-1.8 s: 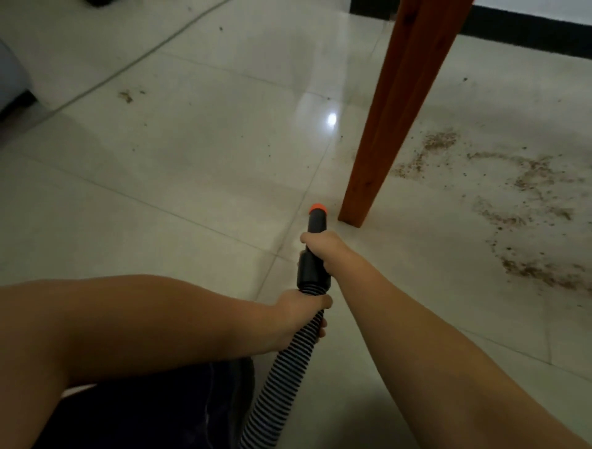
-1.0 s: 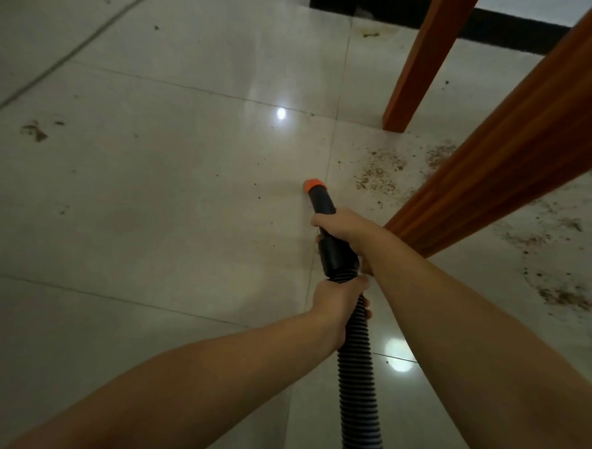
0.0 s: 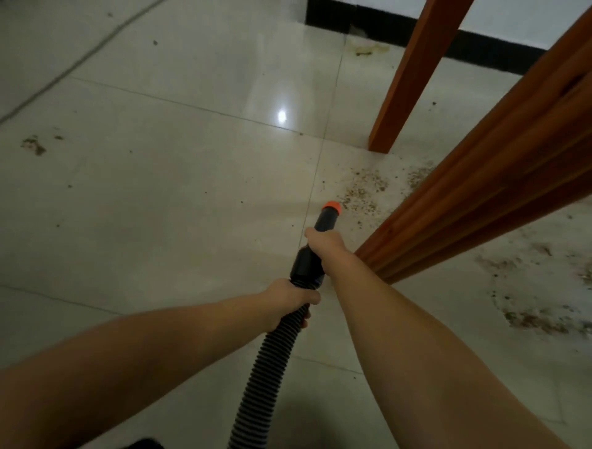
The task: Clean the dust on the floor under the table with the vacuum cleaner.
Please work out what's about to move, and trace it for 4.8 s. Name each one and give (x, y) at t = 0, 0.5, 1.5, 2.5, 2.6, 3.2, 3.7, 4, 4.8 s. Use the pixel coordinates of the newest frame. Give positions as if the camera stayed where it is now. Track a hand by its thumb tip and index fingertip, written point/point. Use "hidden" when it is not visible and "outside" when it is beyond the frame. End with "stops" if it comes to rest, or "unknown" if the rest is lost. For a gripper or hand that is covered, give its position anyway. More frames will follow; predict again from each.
black ribbed vacuum hose with orange-tipped nozzle: (306, 272) (299, 248) (280, 249) (311, 218) (312, 215) (309, 203) (336, 215) (322, 189) (357, 177)
left hand: (321, 304)/(314, 304) (309, 272)/(304, 272) (267, 268)/(257, 268) (310, 238)/(301, 239) (312, 234)/(305, 238) (309, 220)/(304, 223) (329, 223)/(323, 227) (321, 203)/(316, 207) (358, 193)/(350, 196)
right hand: (304, 233)/(316, 239) (292, 212)/(303, 217) (309, 222)/(319, 237) (323, 187)/(329, 199) (325, 185)/(330, 195) (320, 174)/(325, 180) (360, 194)/(368, 207) (334, 161)/(338, 171) (368, 150)/(368, 158)

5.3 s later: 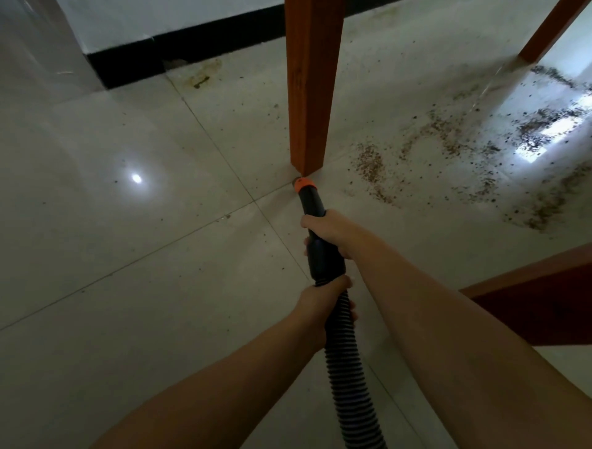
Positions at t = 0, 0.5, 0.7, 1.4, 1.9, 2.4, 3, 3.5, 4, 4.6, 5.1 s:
black ribbed vacuum hose with orange-tipped nozzle: (327, 265) (339, 301) (377, 307) (341, 254) (353, 249) (363, 231) (328, 199) (361, 222) (336, 186) (375, 208) (364, 168)
left hand: (354, 284)/(351, 292) (366, 333)/(354, 340) (407, 347)/(387, 347) (357, 282)/(348, 282) (361, 273)/(352, 272) (367, 252)/(358, 250) (339, 217)/(328, 220) (365, 241)/(356, 242) (348, 201)/(339, 206) (384, 225)/(373, 228) (377, 182)/(369, 183)
right hand: (298, 224)/(304, 226) (325, 250)/(333, 254) (364, 254)/(372, 263) (332, 212)/(340, 216) (360, 208)/(370, 215) (370, 195)/(378, 206) (335, 160)/(344, 178) (374, 187)/(384, 202) (339, 149)/(346, 166) (378, 172)/(390, 184) (356, 133)/(362, 149)

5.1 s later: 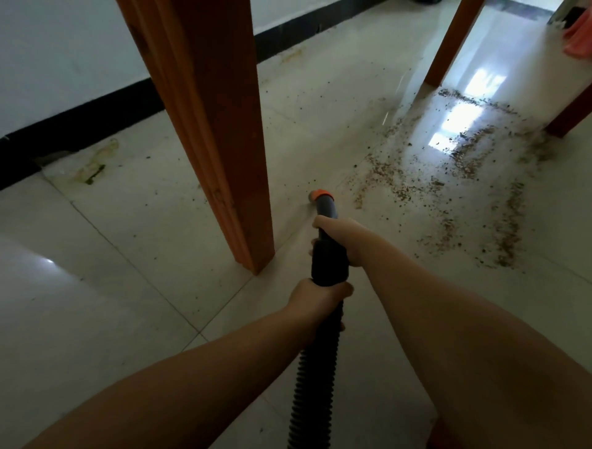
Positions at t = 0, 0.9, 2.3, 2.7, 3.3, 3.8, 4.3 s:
black ribbed vacuum hose with orange-tipped nozzle: (329, 268) (348, 304) (399, 343) (362, 335) (411, 304) (415, 291) (415, 279)
left hand: (353, 291)/(343, 294) (384, 334)/(378, 338) (418, 382)/(401, 376) (380, 376)/(370, 380) (427, 340)/(411, 334) (431, 322)/(416, 319) (430, 306)/(418, 304)
right hand: (307, 223)/(318, 233) (303, 267)/(310, 264) (407, 291)/(417, 301) (364, 280)/(375, 286) (409, 259)/(417, 271) (417, 248)/(424, 262) (411, 237)/(421, 247)

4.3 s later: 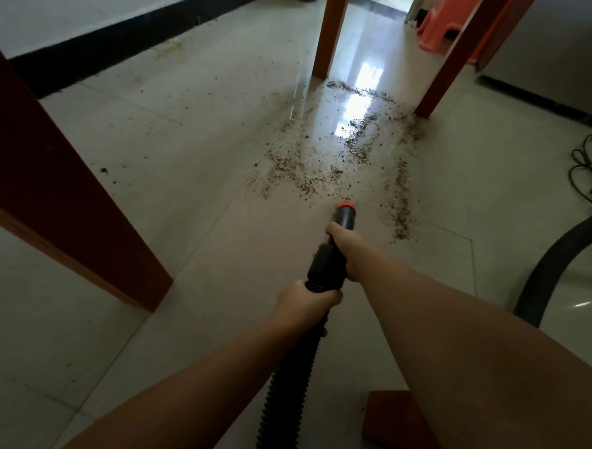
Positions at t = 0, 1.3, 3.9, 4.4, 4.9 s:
black ribbed vacuum hose with orange-tipped nozzle: (326, 273) (286, 303) hidden hidden (521, 300)
left hand: (339, 299)/(330, 299) (304, 326)/(296, 333) unknown
right hand: (316, 231)/(328, 239) (265, 249)/(283, 249) unknown

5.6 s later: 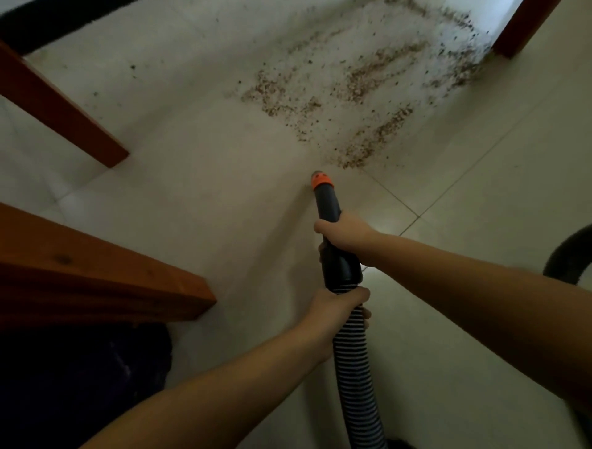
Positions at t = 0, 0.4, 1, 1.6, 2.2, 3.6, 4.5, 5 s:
black ribbed vacuum hose with orange-tipped nozzle: (342, 270) (376, 261) (354, 237) (413, 226) (361, 221) (403, 202) (329, 199) (377, 208)
left hand: (370, 293)/(365, 295) (405, 290)/(395, 289) (382, 262)/(374, 265) (436, 264)/(426, 267) (391, 255)/(383, 263) (424, 235)/(413, 240) (357, 224)/(351, 232) (404, 243)/(394, 248)
right hand: (311, 228)/(323, 229) (350, 217)/(361, 219) (326, 195)/(338, 200) (399, 175)/(407, 180) (332, 176)/(341, 181) (387, 160)/(395, 165) (302, 158)/(315, 160) (352, 168)/(363, 169)

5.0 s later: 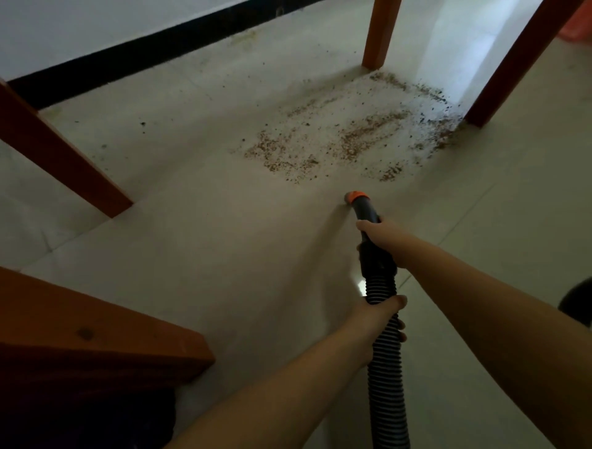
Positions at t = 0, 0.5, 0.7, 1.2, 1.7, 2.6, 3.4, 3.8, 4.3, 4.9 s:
black ribbed vacuum hose with orange-tipped nozzle: (378, 265) (381, 250) (400, 251) (413, 240) (429, 219) (471, 218) (447, 210) (474, 208) (450, 212) (531, 256)
left hand: (408, 301)/(398, 306) (413, 283)/(403, 295) (432, 294)/(421, 308) (456, 271)/(440, 282) (465, 246)/(453, 252) (511, 241)/(503, 248) (480, 227)/(472, 234) (507, 229)/(498, 232) (486, 233)/(478, 238) (565, 286)/(555, 289)
right hand: (352, 225)/(362, 225) (359, 210)/(364, 224) (374, 214)/(377, 232) (384, 199)/(397, 209) (394, 183)/(396, 196) (436, 186)/(439, 198) (415, 177)/(420, 186) (449, 175)/(455, 184) (417, 179)/(420, 187) (503, 214)/(505, 226)

